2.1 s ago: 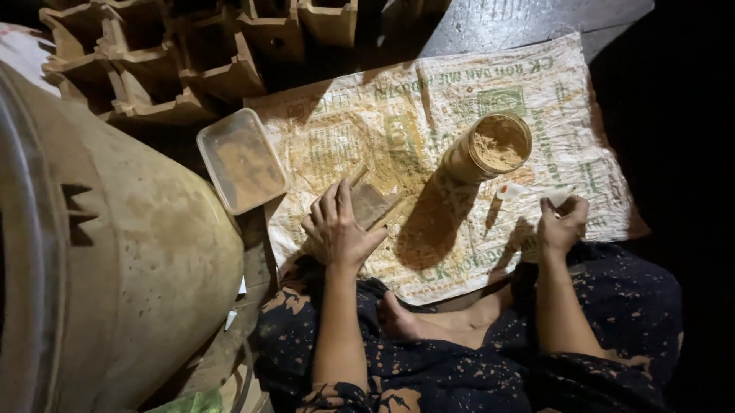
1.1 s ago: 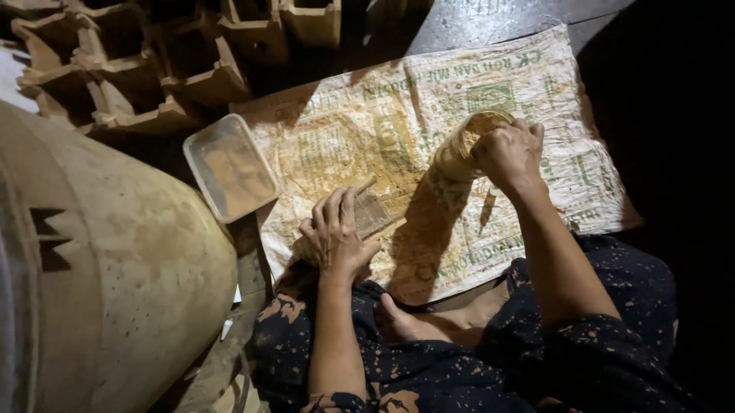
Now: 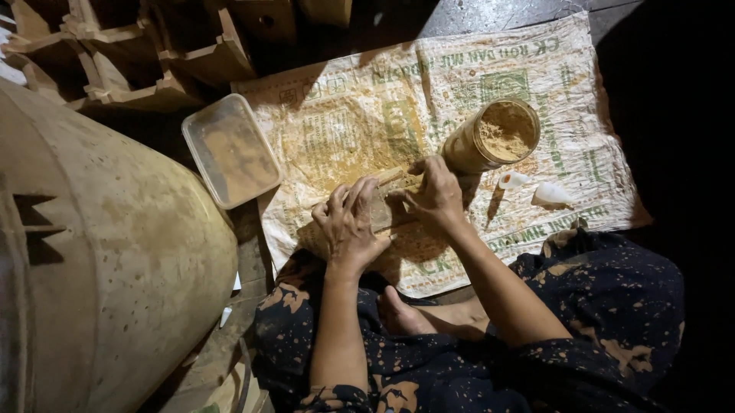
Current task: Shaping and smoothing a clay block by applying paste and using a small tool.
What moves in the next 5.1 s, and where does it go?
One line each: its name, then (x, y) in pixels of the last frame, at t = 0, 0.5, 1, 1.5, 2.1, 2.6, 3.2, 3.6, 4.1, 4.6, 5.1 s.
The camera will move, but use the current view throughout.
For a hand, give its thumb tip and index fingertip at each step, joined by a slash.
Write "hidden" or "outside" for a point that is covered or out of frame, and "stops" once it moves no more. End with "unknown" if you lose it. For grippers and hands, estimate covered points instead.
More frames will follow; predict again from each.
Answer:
small white glue bottle: (552, 194) (552, 194) (552, 194) (552, 194) (561, 213) (597, 202) (434, 168) (429, 201) (408, 210) stops
right hand: (404, 190)/(414, 170) (405, 182)/(419, 167) (403, 192)/(414, 166) (491, 187)/(494, 198) (558, 198)/(582, 218) (567, 195)/(599, 198) (421, 189)/(436, 158) (428, 212)/(430, 191) (416, 217)/(416, 203) (411, 220)/(412, 208) (410, 222)/(411, 208)

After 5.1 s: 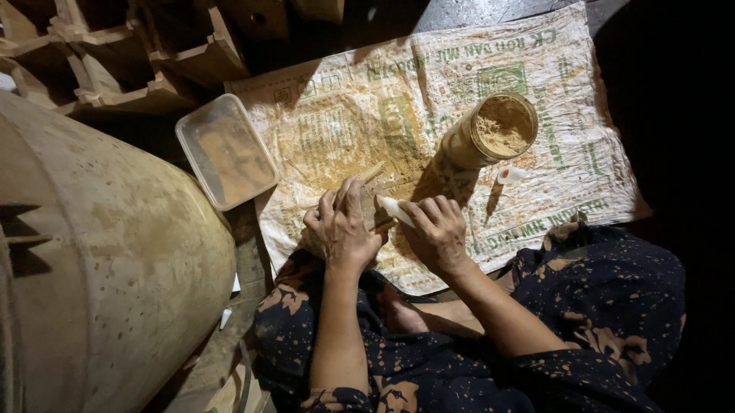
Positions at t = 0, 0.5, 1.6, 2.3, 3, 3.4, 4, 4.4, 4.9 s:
hollow tan wooden block with cut-out holes: (365, 204) (366, 206) (373, 193) (383, 222) (401, 218) (392, 210) (393, 222) (384, 213) (387, 219)
small white glue bottle: (395, 210) (398, 209) (572, 202) (550, 201) (552, 209) stops
left hand: (382, 225)/(363, 184) (374, 231)/(362, 183) (382, 226)/(338, 173) (384, 244)/(353, 183) (383, 230)/(350, 183) (380, 231)/(380, 192) (382, 257)/(370, 191) (377, 251)/(360, 177) (362, 253)/(366, 179)
right hand: (403, 219)/(402, 205) (404, 215)/(405, 204) (558, 195)/(576, 200) (530, 177)/(535, 170) (438, 213)/(437, 218) (418, 218)/(419, 228) (515, 142)/(518, 143) (480, 191)/(472, 180) (418, 225)/(418, 221)

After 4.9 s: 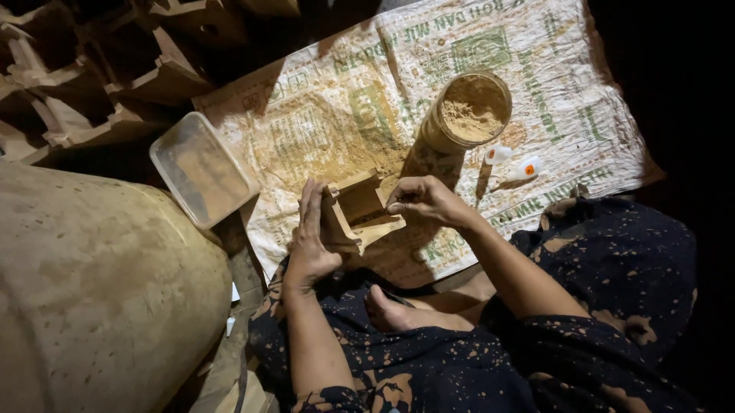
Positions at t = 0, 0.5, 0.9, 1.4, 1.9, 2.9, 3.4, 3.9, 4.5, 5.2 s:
small white glue bottle: (526, 169) (526, 169) (526, 169) (526, 169) (526, 169) (526, 169) (526, 169) (517, 179) (407, 210) (397, 212)
right hand: (392, 213)/(391, 208) (385, 215)/(385, 203) (388, 210)/(387, 199) (386, 219)/(390, 203) (377, 214)/(387, 200) (385, 214)/(386, 196) (494, 187)/(489, 187) (511, 189)/(513, 172) (423, 203)/(419, 196) (419, 201)/(411, 203)

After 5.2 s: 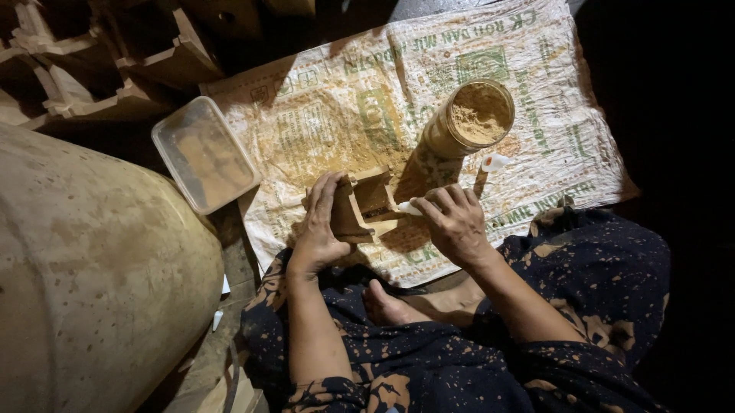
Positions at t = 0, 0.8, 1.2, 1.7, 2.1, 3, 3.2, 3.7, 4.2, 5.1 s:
hollow tan wooden block with cut-out holes: (364, 205) (364, 205) (365, 205) (365, 204) (331, 187) (285, 176) (279, 176) (280, 179) (289, 170) (380, 11)
small white glue bottle: (410, 208) (416, 205) (418, 206) (424, 202) (573, 181) (557, 190) (553, 190) (541, 194) stops
left hand: (347, 244)/(346, 173) (345, 243)/(344, 174) (345, 242)/(343, 173) (347, 243)/(342, 171) (354, 223)/(288, 170) (320, 197)/(248, 209) (316, 193)/(248, 213) (320, 194)/(231, 202) (326, 197)/(239, 189) (306, 183)/(232, 174)
right hand: (426, 203)/(419, 204) (429, 203)/(425, 201) (433, 204)/(425, 201) (435, 202)/(432, 197) (539, 178)/(558, 171) (536, 186)/(556, 185) (532, 181)/(556, 182) (542, 193)/(577, 177) (336, 180)/(314, 166) (384, 31)/(385, 21)

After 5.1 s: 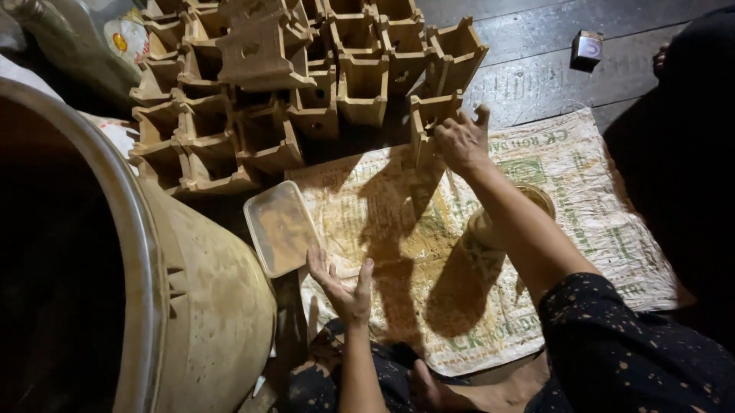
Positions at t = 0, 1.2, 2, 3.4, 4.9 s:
hollow tan wooden block with cut-out holes: (435, 126) (439, 150) stops
hollow tan wooden block with cut-out holes: (455, 55) (462, 37) (445, 297) (430, 304) (433, 323)
left hand: (372, 258)/(311, 246) (352, 246)/(330, 235) (424, 322)/(369, 292) (438, 346)/(387, 311) (405, 323)/(403, 340)
right hand: (439, 141)/(440, 134) (464, 48)/(464, 50) (431, 293)/(434, 281) (517, 233)/(523, 231) (471, 315)/(469, 300)

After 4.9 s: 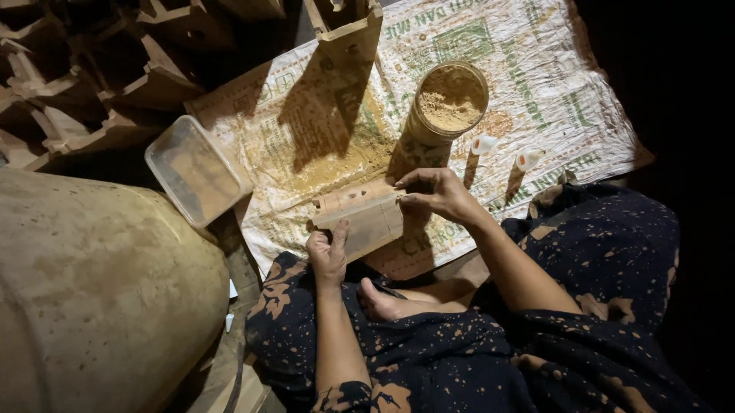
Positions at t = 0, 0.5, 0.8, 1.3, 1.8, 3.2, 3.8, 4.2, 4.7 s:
left hand: (342, 225)/(344, 243) (343, 224)/(343, 234) (345, 221)/(339, 239) (344, 220)/(340, 244) (344, 220)/(338, 243) (366, 231)/(347, 233) stops
right hand: (400, 203)/(397, 187) (399, 201)/(395, 178) (403, 188)/(396, 170) (395, 194)/(394, 178) (400, 187)/(396, 173) (440, 126)/(441, 132) (393, 192)/(393, 177) (393, 190)/(391, 177) (398, 186)/(394, 170)

